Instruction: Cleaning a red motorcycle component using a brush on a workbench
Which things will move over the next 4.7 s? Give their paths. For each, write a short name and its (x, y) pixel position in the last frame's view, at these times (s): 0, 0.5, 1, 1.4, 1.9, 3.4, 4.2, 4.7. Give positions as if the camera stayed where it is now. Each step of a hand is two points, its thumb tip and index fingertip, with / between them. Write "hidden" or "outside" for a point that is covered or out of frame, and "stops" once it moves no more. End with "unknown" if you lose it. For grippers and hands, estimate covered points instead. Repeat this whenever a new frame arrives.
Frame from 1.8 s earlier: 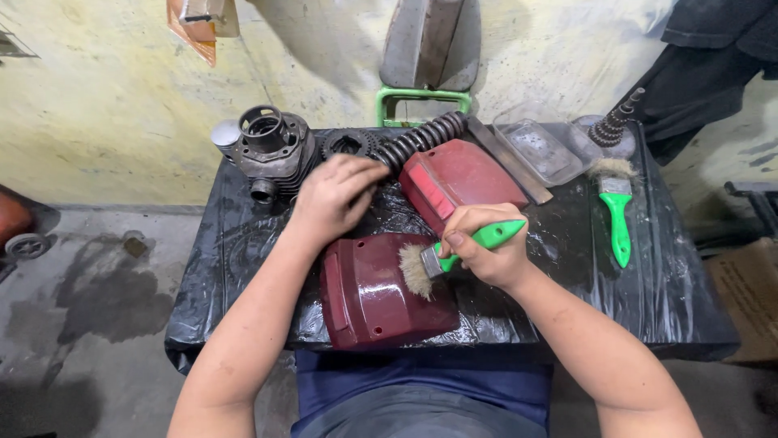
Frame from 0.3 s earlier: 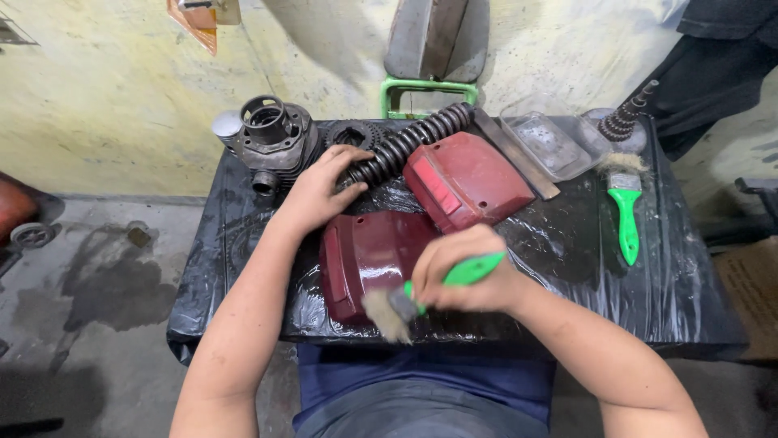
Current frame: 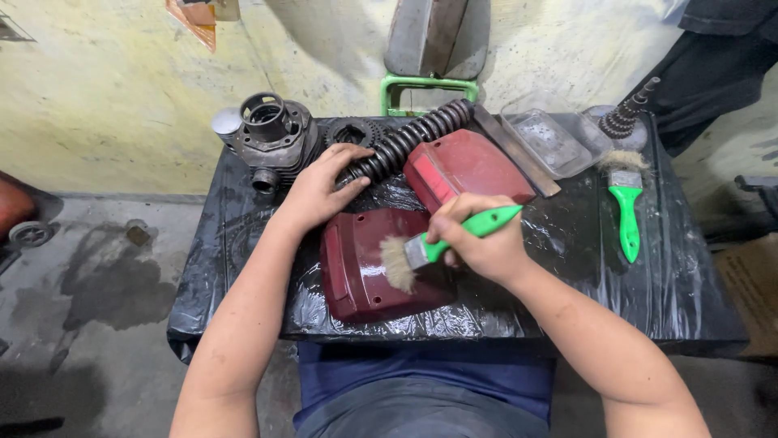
green-handled paintbrush: (442, 242) (461, 249) (462, 273) (453, 238) (458, 246) (453, 214) (453, 212) (465, 239)
right hand: (429, 219)/(446, 241) (429, 241)/(460, 245) (428, 273)/(453, 270) (444, 239)/(456, 246) (429, 230)/(451, 242) (440, 201)/(447, 217) (452, 193)/(451, 213) (441, 220)/(450, 239)

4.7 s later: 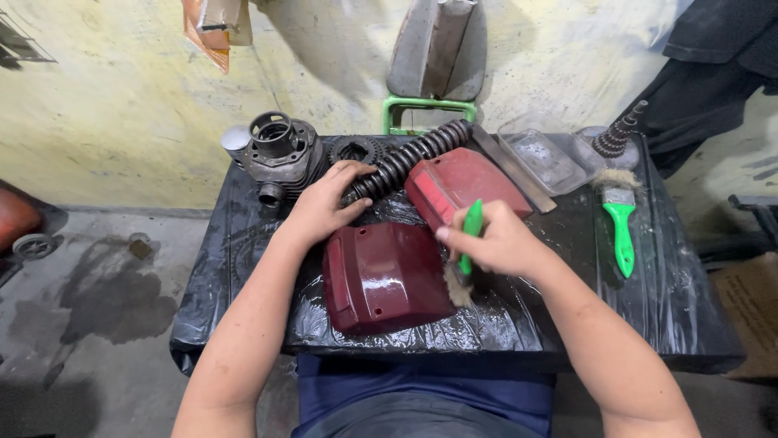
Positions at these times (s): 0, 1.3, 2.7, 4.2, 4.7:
green-handled paintbrush: (466, 253) (454, 252) (455, 249) (449, 249) (464, 268)
right hand: (441, 235)/(451, 253) (446, 233)/(455, 254) (455, 233)/(455, 256) (448, 232)/(450, 254) (439, 255)/(452, 270)

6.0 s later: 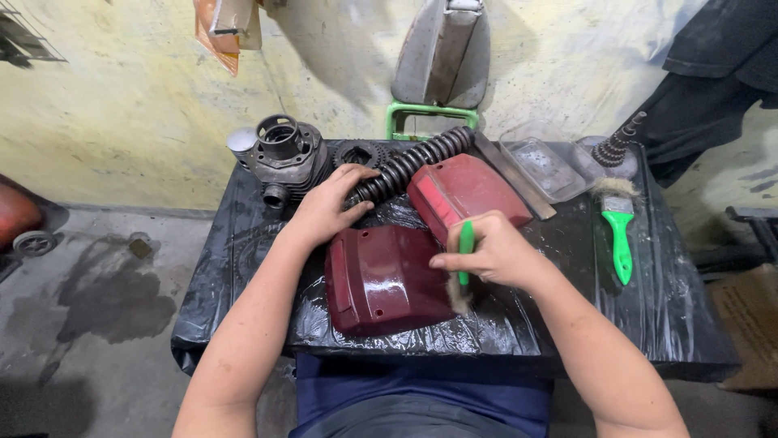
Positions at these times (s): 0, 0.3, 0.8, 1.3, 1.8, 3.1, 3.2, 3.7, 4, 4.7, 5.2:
green-handled paintbrush: (463, 268) (452, 251) (446, 283) (425, 246) (417, 269) (425, 214) (422, 217) (410, 263) (415, 225) (407, 259) (415, 250)
right hand: (435, 262)/(456, 264) (457, 238)/(453, 252) (446, 279)/(449, 285) (425, 256)/(422, 253) (424, 260)/(423, 269) (436, 218)/(432, 214) (434, 221)/(429, 218) (427, 249)/(419, 252) (422, 237)/(417, 230) (427, 241)/(414, 243) (436, 227)/(424, 235)

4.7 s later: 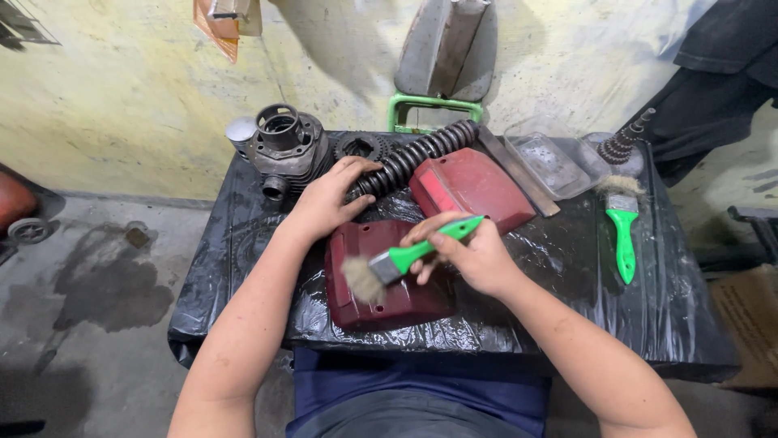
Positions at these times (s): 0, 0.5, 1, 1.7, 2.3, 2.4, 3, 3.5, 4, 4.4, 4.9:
green-handled paintbrush: (408, 255) (417, 247) (432, 218) (424, 241) (427, 232) (418, 252) (410, 271) (416, 242) (421, 218) (412, 267) (473, 235)
left hand: (374, 201)/(380, 169) (374, 201)/(380, 170) (375, 194)/(380, 168) (370, 175)/(359, 184) (335, 158)/(358, 138) (335, 154)/(370, 162) (326, 151)/(355, 146) (329, 148)/(363, 149) (369, 185)/(363, 147) (363, 174)/(365, 151) (363, 175)/(367, 154)
right hand: (430, 238)/(415, 239) (438, 224)/(426, 232) (448, 211)/(440, 213) (446, 222)/(431, 230) (451, 216)/(435, 223) (444, 225)/(429, 234) (428, 251)/(416, 256) (433, 238)/(423, 234) (436, 221)/(431, 214) (433, 243)/(421, 251) (478, 191)/(473, 213)

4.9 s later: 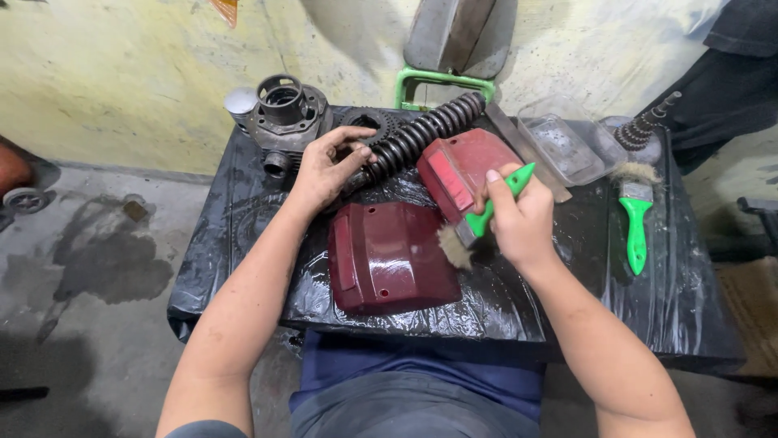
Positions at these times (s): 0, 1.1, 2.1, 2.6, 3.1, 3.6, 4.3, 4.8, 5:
green-handled paintbrush: (484, 218) (467, 238) (453, 216) (478, 231) (464, 198) (472, 208) (481, 220) (486, 253) (472, 227)
right hand: (492, 172)/(485, 195) (491, 202)/(484, 225) (476, 194)/(469, 210) (472, 183)/(472, 219) (488, 173)/(485, 177) (509, 195)/(491, 194) (520, 191)/(501, 200) (497, 223)/(488, 235) (504, 201)/(488, 209)

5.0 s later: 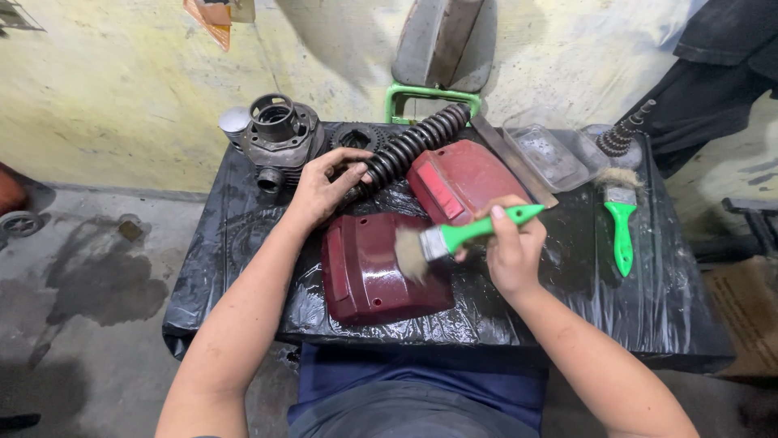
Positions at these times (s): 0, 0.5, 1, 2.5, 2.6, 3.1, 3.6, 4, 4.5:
green-handled paintbrush: (462, 235) (466, 236) (460, 230) (467, 258) (465, 254) (482, 269) (472, 271) (485, 274) (471, 274)
left hand: (364, 164)/(371, 151) (360, 166)/(373, 156) (365, 179)/(378, 180) (387, 235)/(397, 211) (388, 235)/(397, 210) (388, 235)/(397, 211) (388, 234)/(398, 209) stops
right hand: (490, 208)/(476, 217) (489, 222)/(477, 227) (490, 219)/(475, 225) (495, 231)/(483, 246) (490, 225)/(480, 241) (475, 240)/(490, 264) (476, 232)/(484, 255) (482, 243)/(492, 268) (462, 238)/(469, 259)

